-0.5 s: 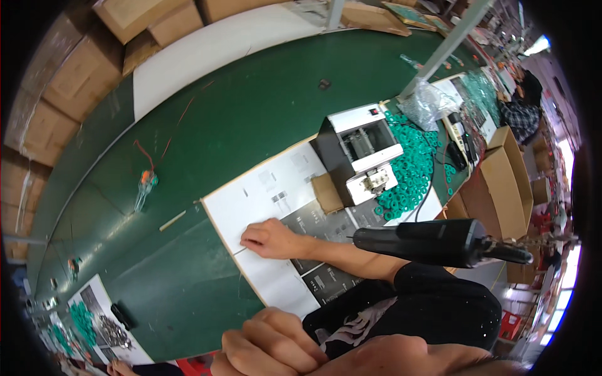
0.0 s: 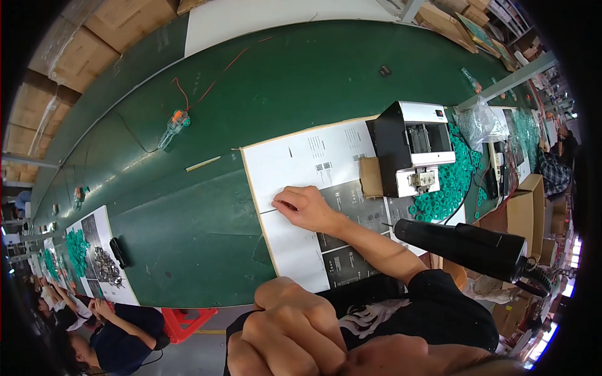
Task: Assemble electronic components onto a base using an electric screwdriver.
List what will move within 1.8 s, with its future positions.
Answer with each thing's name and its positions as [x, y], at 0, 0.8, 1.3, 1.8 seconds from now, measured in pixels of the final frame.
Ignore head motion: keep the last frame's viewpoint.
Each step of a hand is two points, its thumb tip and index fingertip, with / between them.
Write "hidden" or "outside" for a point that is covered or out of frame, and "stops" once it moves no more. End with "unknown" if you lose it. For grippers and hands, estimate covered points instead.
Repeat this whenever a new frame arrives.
left hand: outside outside outside/[294, 369] [261, 339]/[272, 342]

